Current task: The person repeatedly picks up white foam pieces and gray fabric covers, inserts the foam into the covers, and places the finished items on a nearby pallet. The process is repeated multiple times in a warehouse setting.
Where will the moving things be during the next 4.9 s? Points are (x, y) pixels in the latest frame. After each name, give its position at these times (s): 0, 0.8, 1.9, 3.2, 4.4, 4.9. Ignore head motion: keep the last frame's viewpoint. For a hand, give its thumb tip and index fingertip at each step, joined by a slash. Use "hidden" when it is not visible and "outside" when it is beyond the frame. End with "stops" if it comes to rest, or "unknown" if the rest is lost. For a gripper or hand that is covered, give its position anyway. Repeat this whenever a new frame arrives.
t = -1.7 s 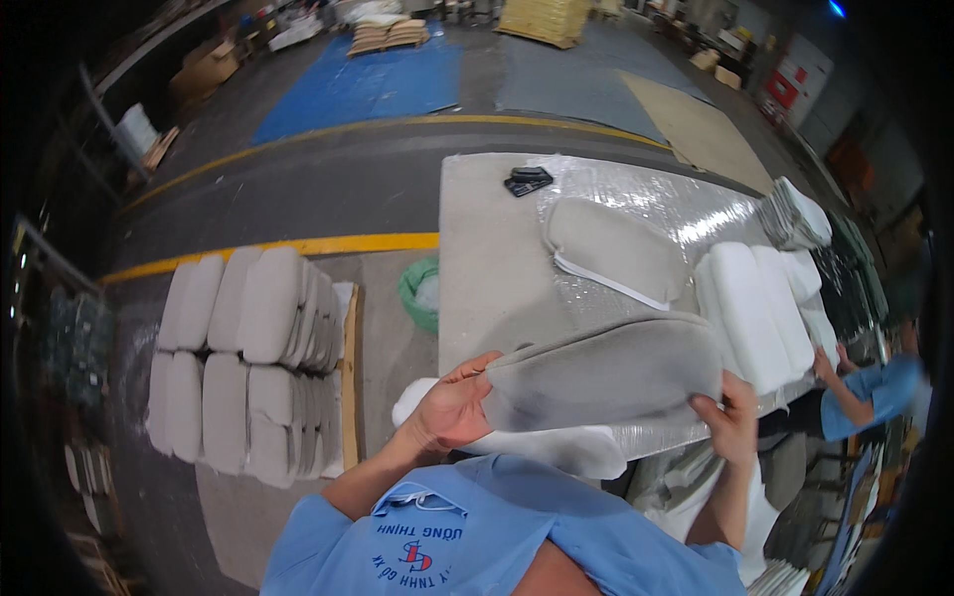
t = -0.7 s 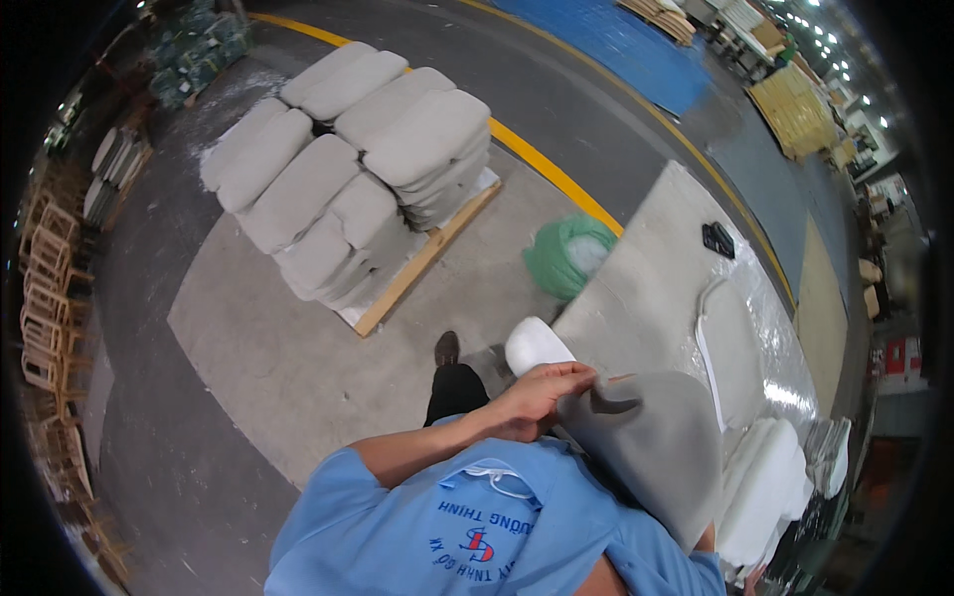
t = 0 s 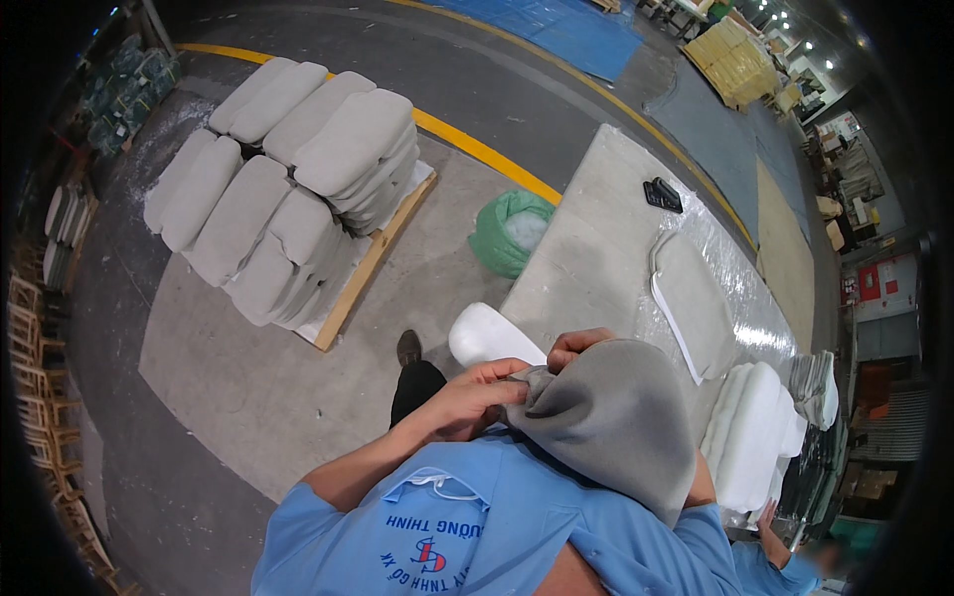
gray fabric cushion cover: (614, 420) (586, 397) (539, 352) (588, 344) (529, 381) (562, 414)
left hand: (526, 387)/(541, 380) (494, 372)/(510, 372) (465, 325)/(473, 322) (469, 325)/(480, 301) (434, 304)/(446, 302) (609, 410)/(628, 420)
right hand: (549, 372)/(556, 378) (515, 349)/(514, 359) (494, 306)/(482, 299) (652, 446)/(656, 455) (602, 481)/(607, 474) (587, 488)/(599, 482)

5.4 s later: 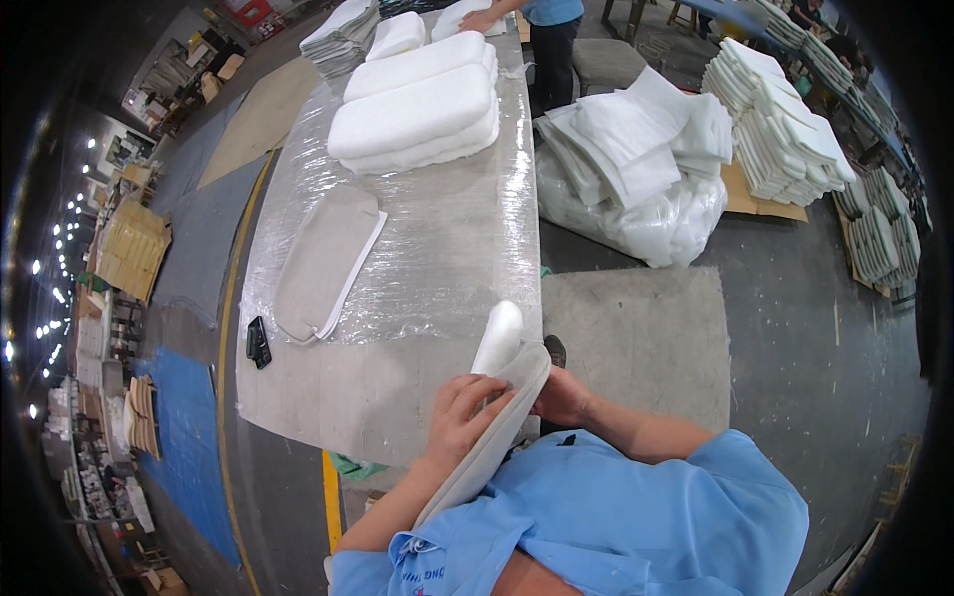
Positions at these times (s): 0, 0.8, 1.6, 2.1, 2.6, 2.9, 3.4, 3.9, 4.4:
gray fabric cushion cover: (484, 440) (520, 465) (487, 455) (483, 438) (483, 444) (480, 440) (468, 435) stops
left hand: (505, 420)/(514, 391) (493, 415)/(496, 404) (468, 408)/(458, 402) (485, 369)/(482, 373) (496, 370)/(495, 374) (489, 365)/(493, 370) (497, 355)/(500, 368) (504, 350)/(502, 362) (509, 354)/(502, 353)
right hand: (539, 349)/(504, 367) (550, 389)/(542, 376) (517, 377)/(518, 368) (518, 359)/(514, 349) (533, 367)/(521, 347) (521, 372)/(514, 369) (518, 366)/(519, 365) stops

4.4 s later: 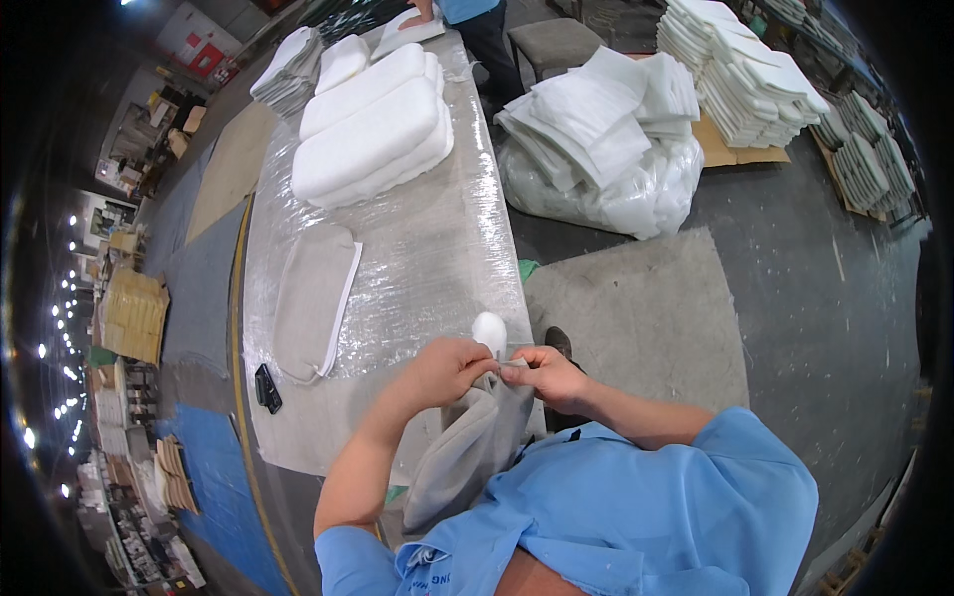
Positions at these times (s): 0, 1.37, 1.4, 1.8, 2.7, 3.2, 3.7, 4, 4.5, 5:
gray fabric cushion cover: (468, 447) (453, 416) (453, 414) (458, 382) (498, 396) (516, 407) (506, 409) (506, 412) (524, 431) (516, 433)
left hand: (492, 367)/(487, 367) (492, 334)/(484, 339) (491, 330)/(484, 337) (486, 314)/(492, 325) (532, 339)/(529, 354) (538, 334)/(532, 347) (498, 370)/(501, 384) (480, 382)/(481, 389) (467, 434)/(471, 444) (460, 459)/(463, 469)
right hand: (501, 370)/(502, 379) (496, 335)/(496, 342) (497, 330)/(497, 338) (499, 315)/(495, 328) (545, 322)/(528, 336) (550, 328)/(549, 342) (538, 322)/(540, 336) (535, 321)/(534, 333) (550, 319)/(527, 339) (538, 316)/(521, 340)

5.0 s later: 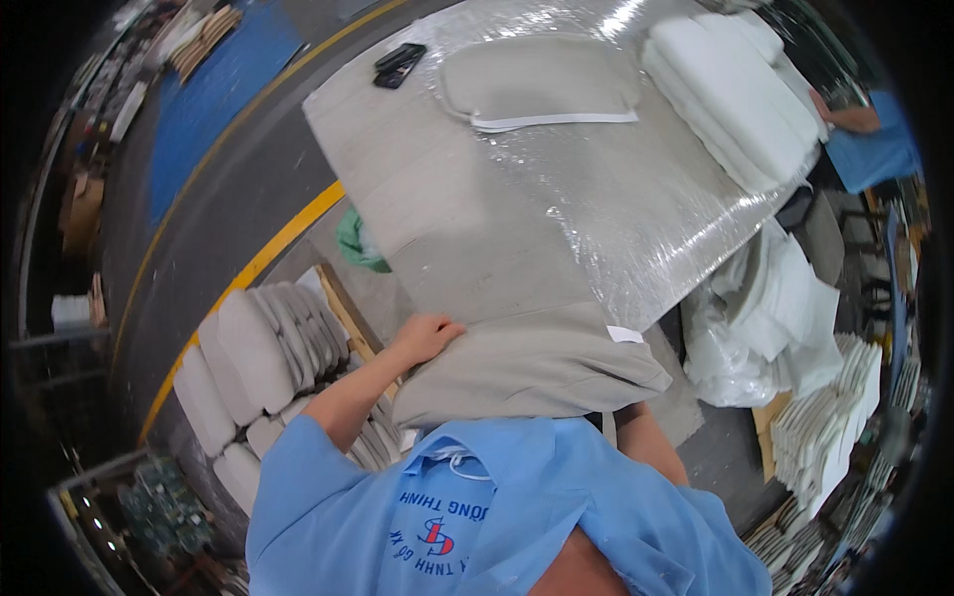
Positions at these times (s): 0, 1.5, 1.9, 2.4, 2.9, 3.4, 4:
gray fabric cushion cover: (525, 368) (480, 237) (460, 296) (528, 319) (553, 319) (545, 371) (549, 380)
left hand: (467, 327)/(452, 331) (428, 246)/(422, 229) (435, 242)/(444, 254) (515, 291)/(522, 294) (544, 291)/(544, 293) (563, 325)/(561, 327) (587, 335)/(572, 348)
right hand: (642, 336)/(613, 327) (519, 251)/(517, 214) (496, 313)/(484, 275) (574, 298)/(561, 298) (551, 281)/(536, 287) (633, 321)/(604, 312) (654, 359)/(624, 336)

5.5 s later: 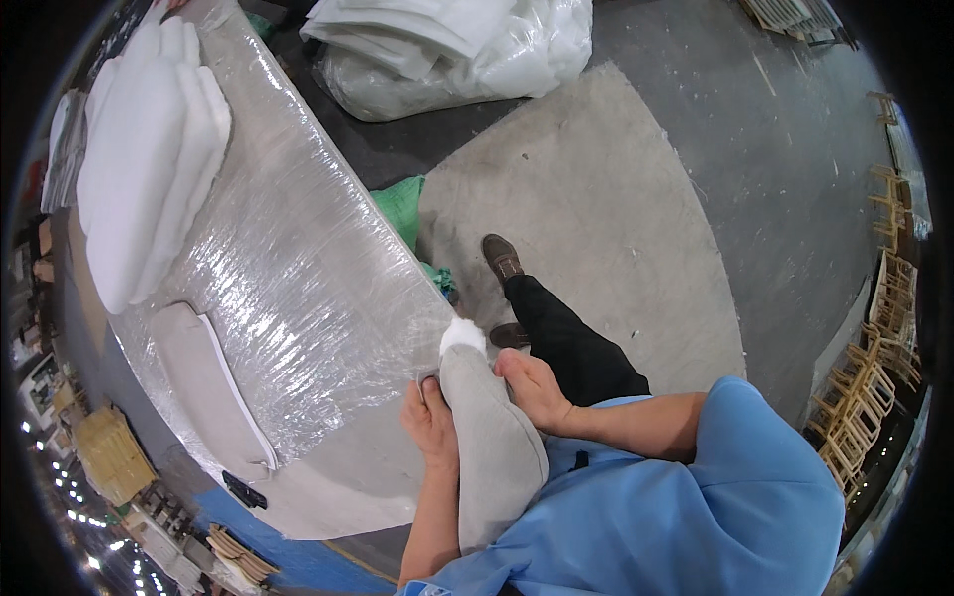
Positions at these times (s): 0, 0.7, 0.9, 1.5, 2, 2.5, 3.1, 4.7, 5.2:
gray fabric cushion cover: (492, 454) (518, 441) (501, 442) (526, 440) (530, 438) (542, 417) (533, 407) (487, 436) (483, 422)
left hand: (429, 377)/(438, 386) (444, 349)/(446, 373) (441, 344)/(443, 368) (473, 361)/(471, 365) (496, 341)/(486, 354) (498, 319)/(486, 327) (483, 315)/(475, 324) (434, 343)/(434, 326) (437, 342)/(432, 318)
right hand: (501, 354)/(496, 372) (487, 389)/(485, 366) (486, 397)/(485, 378) (508, 327)/(504, 323) (519, 344)/(521, 337) (514, 306)/(526, 311) (494, 302)/(508, 313) (486, 287)/(470, 325) (475, 272)/(466, 316)

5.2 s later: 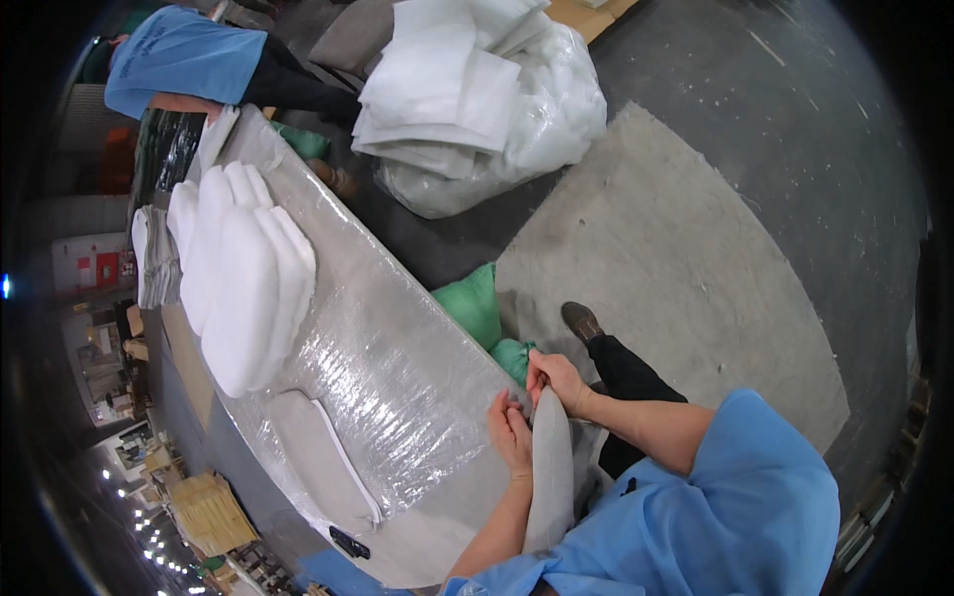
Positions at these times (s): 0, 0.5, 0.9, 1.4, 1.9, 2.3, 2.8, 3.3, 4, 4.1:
gray fabric cushion cover: (552, 474) (548, 475) (556, 476) (542, 520) (557, 504) (460, 546) (487, 546) (520, 521) (538, 497) (541, 497)
left hand: (510, 411)/(504, 393) (507, 414)/(498, 395) (515, 409)/(506, 392) (509, 530)/(515, 516) (523, 547)/(520, 538) (508, 539)/(509, 513) (475, 530)/(494, 510) (495, 520)/(512, 505) (555, 364)/(548, 386) (564, 380)/(551, 395)
right hand: (532, 351)/(529, 388) (540, 354)/(530, 387) (536, 371)/(535, 402) (545, 450)/(535, 434) (578, 517)/(544, 536) (491, 539)/(459, 525) (461, 530)/(442, 502) (544, 470)/(544, 476) (561, 427)/(564, 439) (561, 425)/(564, 437)

